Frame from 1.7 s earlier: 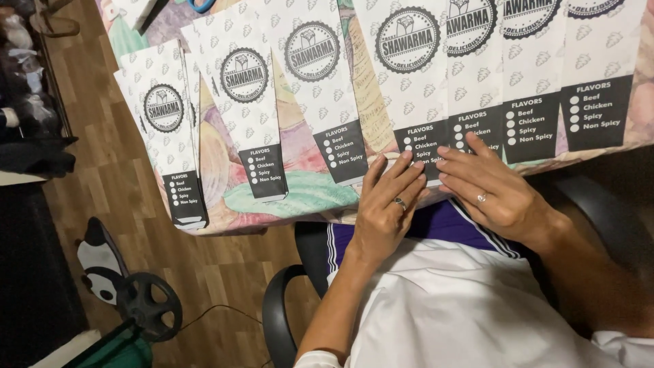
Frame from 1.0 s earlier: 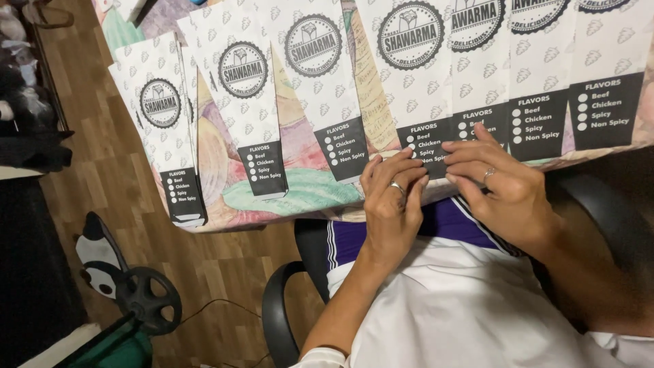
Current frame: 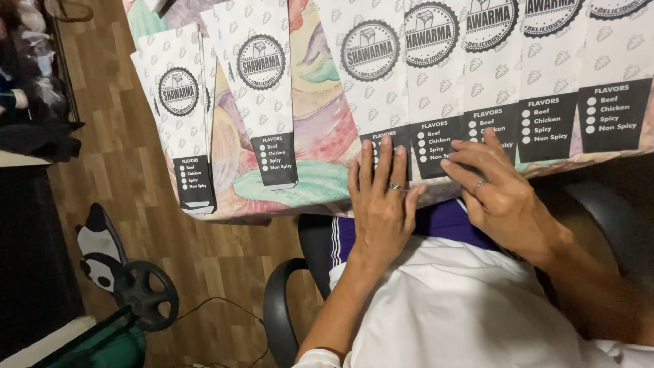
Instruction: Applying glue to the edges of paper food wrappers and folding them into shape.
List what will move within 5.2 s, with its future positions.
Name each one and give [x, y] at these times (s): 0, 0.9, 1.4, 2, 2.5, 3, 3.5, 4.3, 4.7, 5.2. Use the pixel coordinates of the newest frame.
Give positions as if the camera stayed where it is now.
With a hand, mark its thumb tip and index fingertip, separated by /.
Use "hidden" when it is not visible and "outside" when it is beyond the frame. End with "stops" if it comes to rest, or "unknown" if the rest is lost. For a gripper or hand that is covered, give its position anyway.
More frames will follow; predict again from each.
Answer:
shawarma paper wrapper: [266, 92] [266, 92] [266, 92] [266, 92] [303, 95] [317, 92] [295, 98] [277, 119] [270, 113] [270, 113]
left hand: [421, 183]/[403, 148] [388, 192]/[386, 183] [385, 185]/[385, 185] [357, 194]/[371, 174] [363, 175]/[340, 147] [340, 144]/[290, 127] [304, 147]/[295, 150] [320, 180]/[305, 159] [345, 200]/[337, 188] [341, 192]/[338, 191]
right hand: [467, 178]/[443, 166] [405, 191]/[403, 179] [407, 180]/[407, 182] [407, 174]/[405, 173] [415, 183]/[390, 173] [417, 182]/[393, 176] [368, 206]/[347, 185] [350, 201]/[339, 182] [356, 200]/[350, 187] [343, 198]/[348, 191]

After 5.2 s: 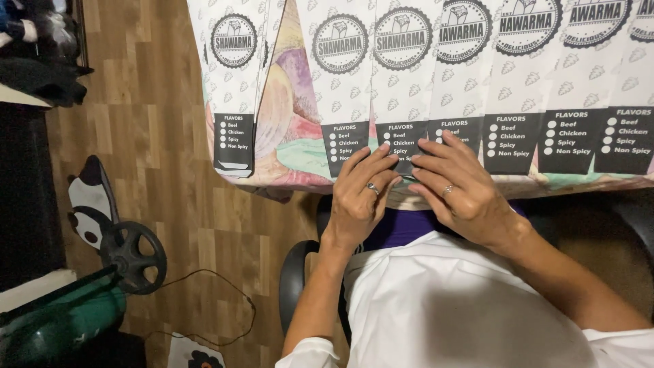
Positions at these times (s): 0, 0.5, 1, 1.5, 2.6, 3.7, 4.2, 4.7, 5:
left hand: [403, 174]/[399, 173] [399, 179]/[396, 178] [398, 176]/[394, 176] [411, 174]/[395, 165] [365, 172]/[360, 156] [353, 180]/[353, 173] [350, 170]/[348, 169] [286, 158]/[286, 153] [250, 149]/[240, 132]
right hand: [407, 181]/[413, 174] [411, 180]/[413, 178] [412, 173]/[416, 176] [412, 170]/[417, 169] [394, 176]/[392, 165] [361, 179]/[364, 177] [365, 170]/[370, 170] [366, 174]/[367, 173] [366, 173]/[365, 173]

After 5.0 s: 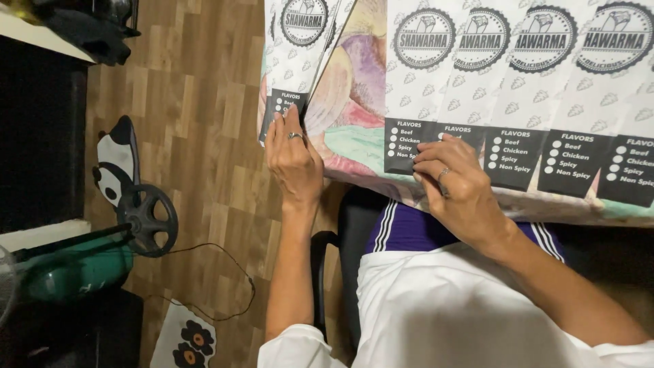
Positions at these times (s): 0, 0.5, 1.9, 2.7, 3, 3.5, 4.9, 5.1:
shawarma paper wrapper: [297, 49] [296, 62] [375, 69] [375, 71] [383, 67] stops
shawarma paper wrapper: hidden hidden [285, 54] [285, 54] [285, 54] [285, 51] [321, 74] [322, 75]
left hand: [299, 128]/[294, 109] [307, 115]/[299, 118] [358, 173]/[359, 165] [363, 161]/[354, 155] [333, 149]/[339, 144] [290, 116]/[288, 114] [320, 169]/[320, 161] [316, 167]/[318, 161]
right hand: [414, 169]/[414, 169] [413, 171]/[414, 171] [366, 171]/[369, 164] [371, 165]/[376, 165] [374, 163]/[377, 164] [373, 166]/[377, 167] [325, 167]/[331, 160] [326, 165]/[333, 164]

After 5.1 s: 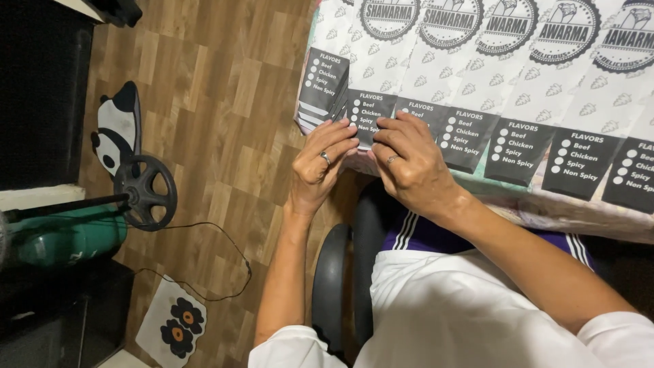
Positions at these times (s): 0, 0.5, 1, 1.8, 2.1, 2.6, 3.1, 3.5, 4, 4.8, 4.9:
shawarma paper wrapper: [381, 48] [379, 46] [441, 37] [423, 36] stops
left hand: [357, 149]/[360, 143] [363, 136]/[355, 130] [382, 135]/[392, 129] outside outside outside outside outside outside outside outside
right hand: [367, 148]/[374, 148] [372, 141]/[377, 140] [399, 136]/[397, 145] outside outside outside outside outside outside outside outside

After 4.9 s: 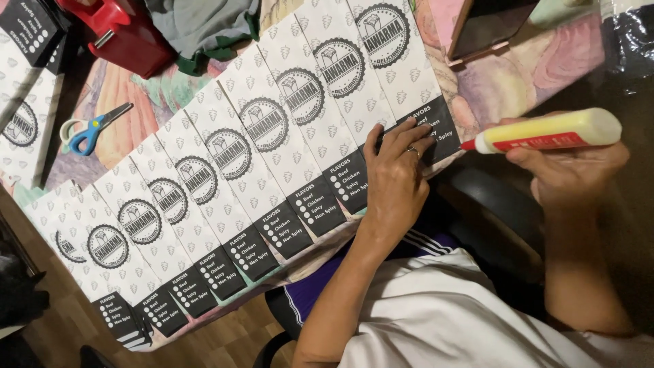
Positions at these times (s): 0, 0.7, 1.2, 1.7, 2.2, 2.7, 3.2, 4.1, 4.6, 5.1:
white glue bottle with red nozzle: [547, 133] [563, 129] [475, 162] [496, 153] [455, 174] [465, 166] [502, 154] [397, 201] [448, 178] [407, 195]
left hand: [409, 171]/[432, 141] [394, 160]/[400, 148] [401, 192]/[392, 166] [409, 190]/[393, 166] [382, 178]/[392, 165] [375, 187]/[390, 163] [377, 188]/[393, 165] [366, 216]/[352, 187] [362, 203]/[352, 191] [340, 215]/[351, 189]
right hand: [517, 143]/[586, 146] [535, 147]/[556, 128] [448, 184]/[450, 168] [467, 169]/[472, 155] [430, 196]/[431, 168] [437, 185]/[438, 161] [484, 167]/[535, 168] [376, 224]/[383, 215] [429, 196]/[434, 183] [382, 215]/[383, 191]

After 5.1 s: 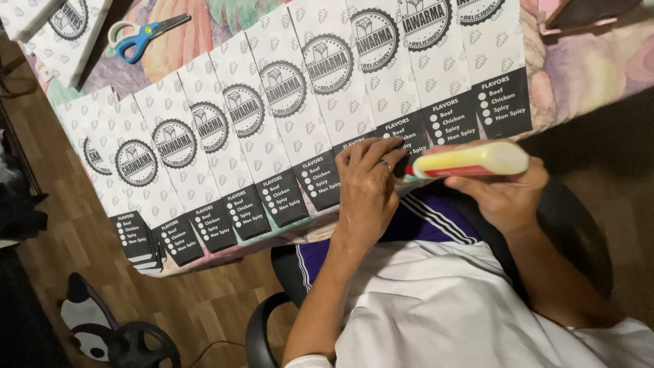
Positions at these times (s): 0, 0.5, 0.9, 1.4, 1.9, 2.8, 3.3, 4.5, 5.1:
white glue bottle with red nozzle: [469, 163] [507, 149] [424, 175] [454, 162] [405, 184] [374, 189] [394, 176] [373, 179] [304, 210]
left hand: [383, 176]/[404, 150] [362, 167]/[363, 159] [364, 199]/[359, 170] [368, 190]/[358, 174] [343, 192]/[356, 171] [327, 213]/[315, 188] [328, 209]/[315, 190] [275, 216]/[269, 212] [291, 238]/[273, 212]
right hand: [437, 178]/[442, 155] [490, 166]/[524, 154] [398, 193]/[400, 184] [432, 178]/[445, 161] [382, 205]/[390, 193] [356, 210]/[360, 199] [380, 195]/[395, 174] [360, 201]/[367, 175] [292, 233]/[291, 211]

